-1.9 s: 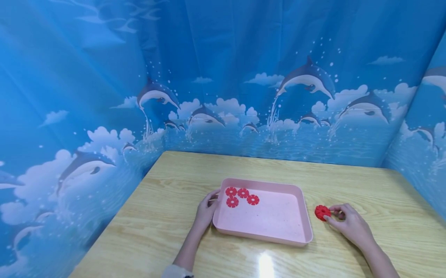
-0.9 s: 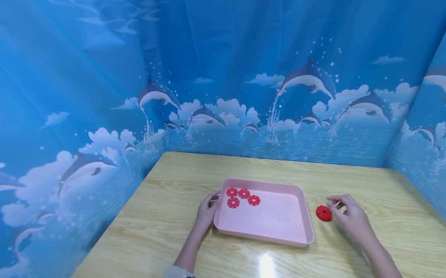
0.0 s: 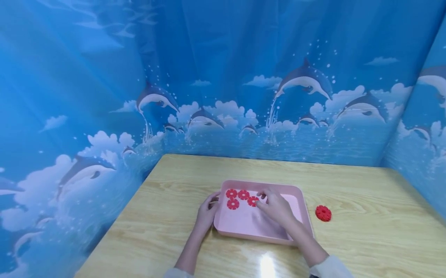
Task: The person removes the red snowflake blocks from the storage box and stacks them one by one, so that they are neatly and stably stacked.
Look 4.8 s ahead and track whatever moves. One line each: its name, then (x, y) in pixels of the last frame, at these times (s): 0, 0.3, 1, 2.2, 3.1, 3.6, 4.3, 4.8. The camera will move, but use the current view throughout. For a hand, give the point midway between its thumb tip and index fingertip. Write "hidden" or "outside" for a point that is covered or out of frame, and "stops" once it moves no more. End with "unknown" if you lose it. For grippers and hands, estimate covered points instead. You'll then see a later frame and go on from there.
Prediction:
red snowflake block: (253, 202) (254, 201) (254, 201) (256, 199) (292, 195) (314, 197) (325, 205) (325, 209)
right hand: (257, 200) (250, 200) (254, 202) (258, 200) (297, 198) (317, 200) (329, 208) (329, 212)

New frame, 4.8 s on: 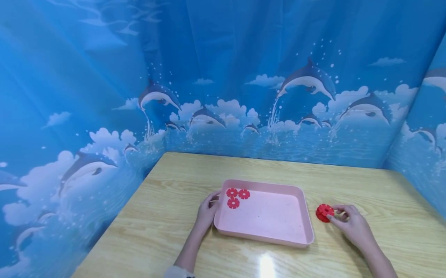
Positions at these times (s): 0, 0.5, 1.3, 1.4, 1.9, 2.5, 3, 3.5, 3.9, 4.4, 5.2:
right hand: (330, 213) (329, 214) (329, 215) (329, 215) (330, 211) (314, 202) (275, 198) (246, 199) (237, 204) stops

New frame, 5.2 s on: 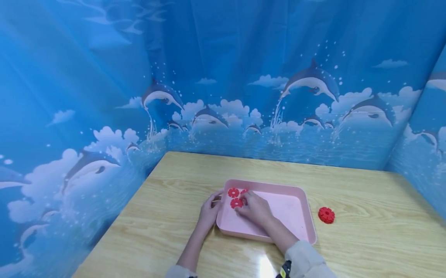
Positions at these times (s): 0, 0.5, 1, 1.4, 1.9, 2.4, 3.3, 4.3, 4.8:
red snowflake block: (237, 203) (244, 201) (262, 201) (278, 202) (297, 203) (313, 204) (329, 208) (327, 211) (327, 211)
right hand: (237, 205) (244, 203) (263, 203) (280, 205) (301, 206) (315, 207) (331, 212) stops

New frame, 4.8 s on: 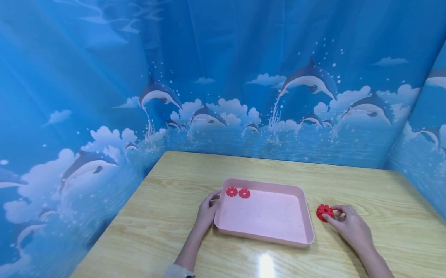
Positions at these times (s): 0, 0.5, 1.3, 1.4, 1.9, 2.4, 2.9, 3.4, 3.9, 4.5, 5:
red snowflake block: (244, 193) (244, 193) (244, 193) (244, 193) (244, 193) (244, 193) (244, 193) (244, 194) (245, 196) (258, 191) (271, 193)
right hand: (327, 213) (327, 213) (330, 204) (328, 202) (297, 194) (262, 195) (247, 196) (245, 195) (247, 197) (261, 194) (274, 197)

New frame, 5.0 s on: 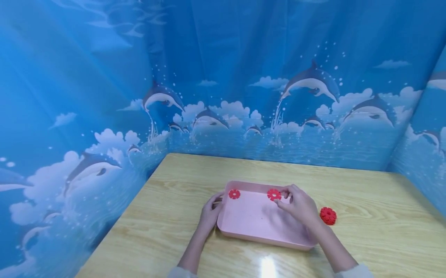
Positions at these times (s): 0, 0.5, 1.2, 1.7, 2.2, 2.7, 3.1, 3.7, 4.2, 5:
red snowflake block: (274, 195) (288, 196) (317, 200) (331, 203) (332, 207) (329, 210) stops
right hand: (277, 199) (293, 200) (321, 203) (334, 206) (335, 209) (334, 213) stops

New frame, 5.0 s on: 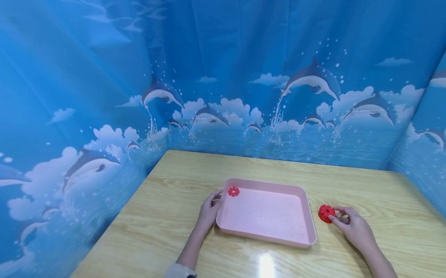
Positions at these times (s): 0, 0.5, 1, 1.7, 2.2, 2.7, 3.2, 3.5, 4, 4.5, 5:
red snowflake block: (233, 192) (233, 192) (233, 192) (233, 192) (233, 192) (233, 192) (234, 191) (234, 192) (236, 192) (249, 192) (265, 197)
right hand: (331, 213) (331, 213) (331, 205) (275, 195) (246, 194) (239, 193) (234, 192) (235, 193) (237, 194) (250, 194) (267, 200)

